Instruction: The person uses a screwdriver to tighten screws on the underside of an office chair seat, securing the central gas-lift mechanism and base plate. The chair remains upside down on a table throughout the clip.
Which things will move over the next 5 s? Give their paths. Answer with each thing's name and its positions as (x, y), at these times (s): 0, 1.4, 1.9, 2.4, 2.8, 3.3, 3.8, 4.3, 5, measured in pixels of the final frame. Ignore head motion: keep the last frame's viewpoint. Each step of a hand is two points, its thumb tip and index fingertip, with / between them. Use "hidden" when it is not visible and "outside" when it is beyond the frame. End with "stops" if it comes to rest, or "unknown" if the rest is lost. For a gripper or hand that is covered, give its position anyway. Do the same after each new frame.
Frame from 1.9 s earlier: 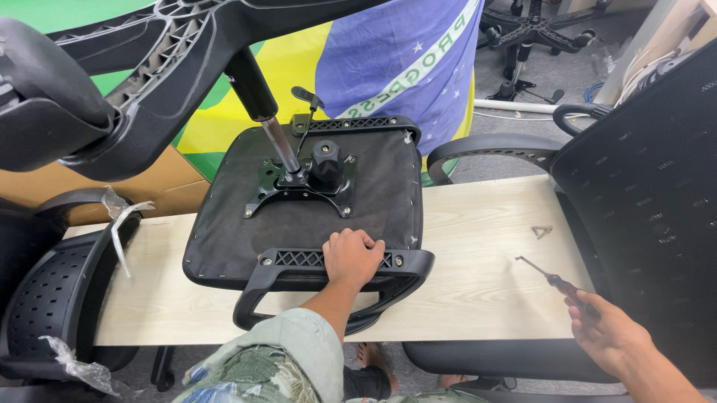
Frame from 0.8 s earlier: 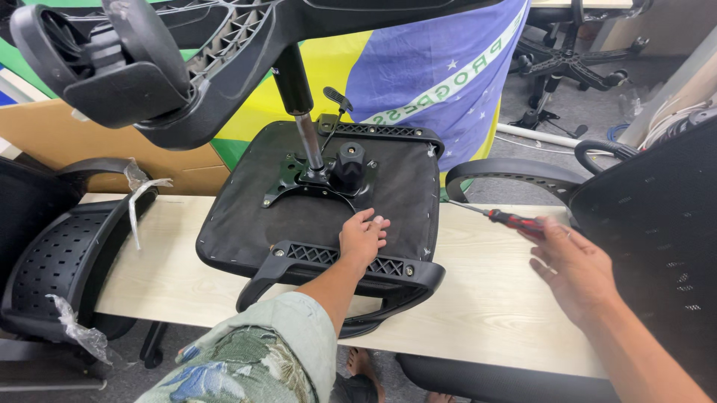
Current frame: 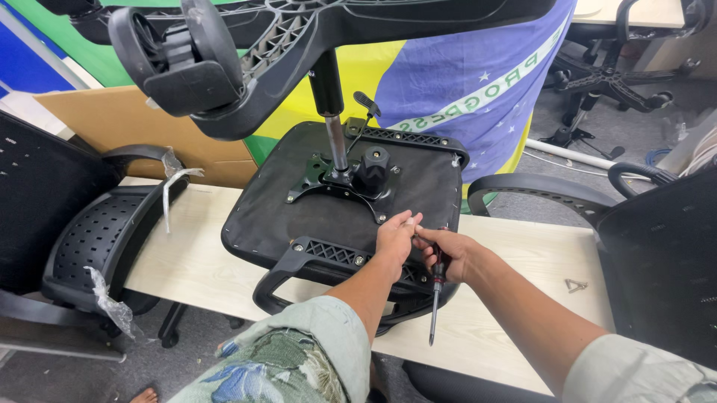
red and black screwdriver: (437, 285) (384, 266) (379, 268) (396, 269) (388, 212) (409, 248) (409, 248) (410, 249) (371, 207)
black office chair with five-wheel base: (342, 179) (341, 165) (334, 169) stops
left hand: (413, 219)/(411, 213) (267, 215)/(247, 216) (271, 214)/(264, 191) (292, 210)/(286, 191) (319, 204)/(316, 184) (316, 199)/(314, 193) (317, 198)/(315, 195) (311, 197)/(312, 196) (299, 161)/(300, 158)
right hand: (419, 226)/(419, 237) (365, 224)/(369, 225) (364, 227)/(370, 229) (378, 222)/(390, 226) (374, 215)/(390, 216) (374, 210)/(389, 212) (374, 208)/(387, 212) (375, 208)/(388, 212) (361, 206)/(370, 198)

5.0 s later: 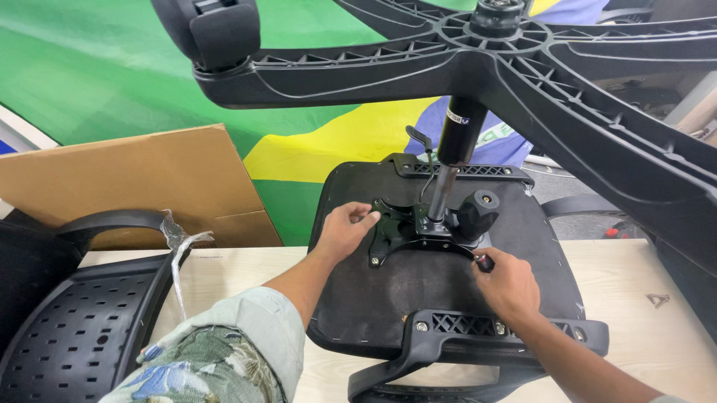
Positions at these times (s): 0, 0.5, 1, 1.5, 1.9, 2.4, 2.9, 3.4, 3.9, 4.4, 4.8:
red and black screwdriver: (485, 264) (447, 233) (427, 200) (418, 197) (412, 192) (397, 194) (396, 196) stops
black office chair with five-wheel base: (434, 224) (439, 210) (439, 183) (430, 206) stops
small silver screw: hidden hidden (413, 206) (403, 211) (399, 205) (388, 206) (386, 207) (385, 207) (385, 209) hidden hidden
left hand: (379, 216)/(368, 208) (439, 91)/(393, 44) (428, 75)/(427, 71) (416, 99)/(424, 94) (375, 235)/(382, 193) (370, 243)/(390, 200) (371, 243)/(392, 201) (380, 237)/(386, 201) (373, 236)/(381, 208) stops
right hand: (475, 265)/(477, 253) (434, 237)/(440, 235) (412, 206)/(420, 199) (406, 206)/(415, 203) (403, 202)/(409, 198) (388, 208)/(396, 200) stops

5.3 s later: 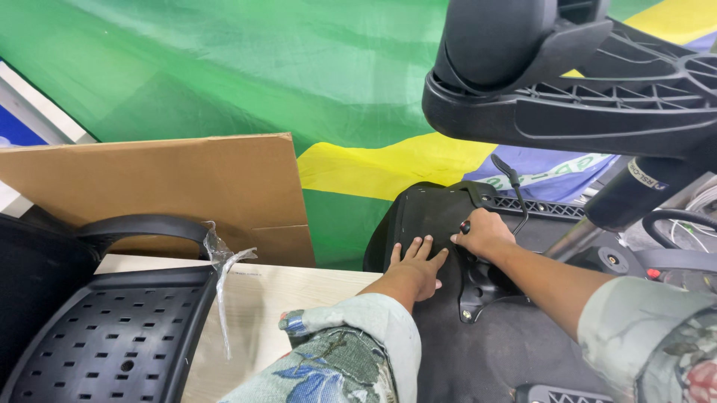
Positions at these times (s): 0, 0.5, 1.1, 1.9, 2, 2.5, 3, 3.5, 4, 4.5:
red and black screwdriver: (465, 227) (509, 264) (474, 221) (465, 224) (465, 224) (463, 222) (466, 227) (469, 225) (491, 261) (513, 200)
right hand: (455, 239)/(469, 229) (457, 234)/(475, 242) (456, 230)/(472, 240) (454, 238)/(469, 225) (455, 241)/(470, 229) (455, 237)/(469, 227) (453, 241)/(469, 228) (458, 239)/(469, 233) (473, 224)/(482, 236) (521, 176)/(532, 173)

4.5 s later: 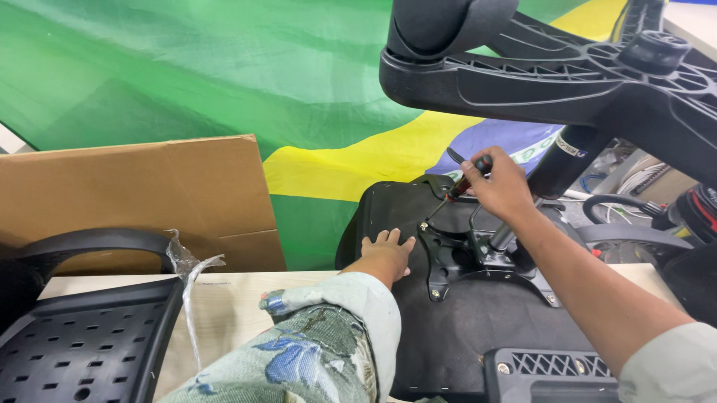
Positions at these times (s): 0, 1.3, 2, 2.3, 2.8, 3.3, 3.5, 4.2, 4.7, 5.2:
red and black screwdriver: (460, 187) (456, 189) (442, 185) (444, 182) (446, 182) (449, 174) (451, 163) stops
left hand: (406, 273)/(414, 238) (401, 278)/(421, 231) (401, 284)/(420, 237) (402, 283)/(420, 237) (417, 233)/(418, 210) (454, 180)/(448, 155) (460, 178)/(450, 158) (464, 171)/(457, 157) (464, 173)/(453, 134) (461, 178)/(455, 160)
right hand: (465, 164)/(475, 162) (456, 171)/(464, 163) (443, 178)/(447, 147) (447, 179)/(450, 140) (457, 159)/(457, 140) (453, 158)/(458, 142) (448, 160)/(460, 149) (457, 161)/(461, 148) (462, 160)/(461, 145) (455, 159)/(471, 155)

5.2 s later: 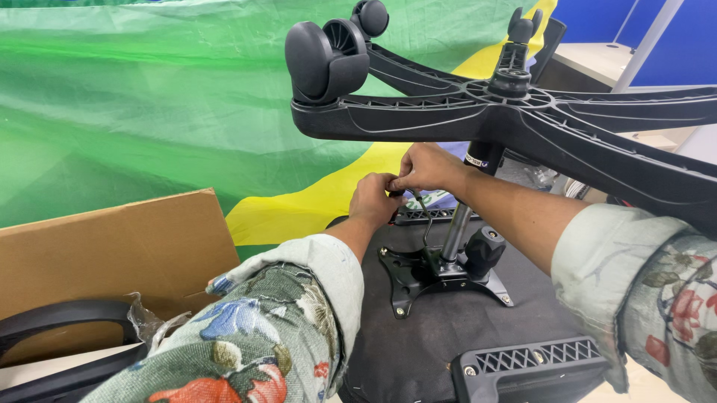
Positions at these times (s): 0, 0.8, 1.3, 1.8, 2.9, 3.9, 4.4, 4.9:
red and black screwdriver: (394, 195) (393, 195) (393, 195) (391, 194) (389, 206) (390, 210) (390, 209) (396, 212)
left hand: (404, 203)/(397, 188) (405, 204)/(393, 178) (401, 203)/(388, 170) (407, 201)/(394, 182) (400, 215)/(389, 195) (397, 223)/(388, 211) (389, 224)/(385, 206) (400, 246)/(388, 231)
right hand: (395, 188)/(408, 183) (395, 188)/(403, 186) (401, 190)/(396, 180) (396, 187)/(399, 184) (397, 191)/(396, 180) (392, 205)/(396, 184) (394, 215)/(391, 196) (394, 211)/(398, 184)

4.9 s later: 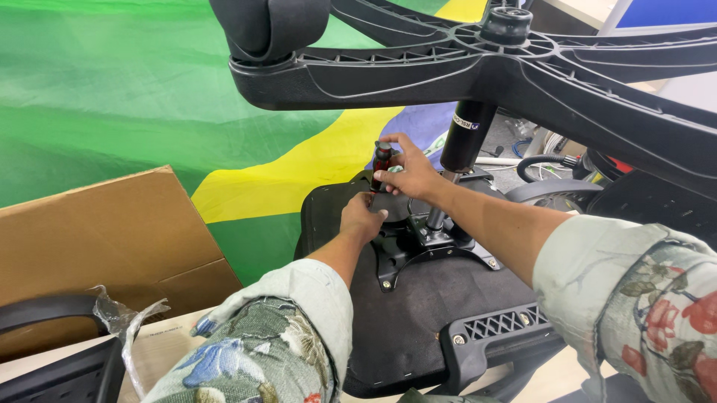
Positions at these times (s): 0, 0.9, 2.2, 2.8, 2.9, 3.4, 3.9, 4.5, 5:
left hand: (386, 213)/(372, 198) (397, 251)/(362, 211) (396, 271)/(376, 236) (393, 273)/(377, 241) (391, 276)/(376, 244) (390, 287)/(374, 255) (390, 289)/(374, 258) (392, 290)/(375, 262) (396, 293)/(375, 266)
right hand: (376, 177)/(379, 146) (375, 184)/(377, 138) (374, 182)/(381, 145) (376, 182)/(382, 142) (375, 184)/(381, 140) (376, 186)/(381, 140) (378, 172)/(383, 144) (384, 156)/(388, 149) (382, 154)/(384, 146)

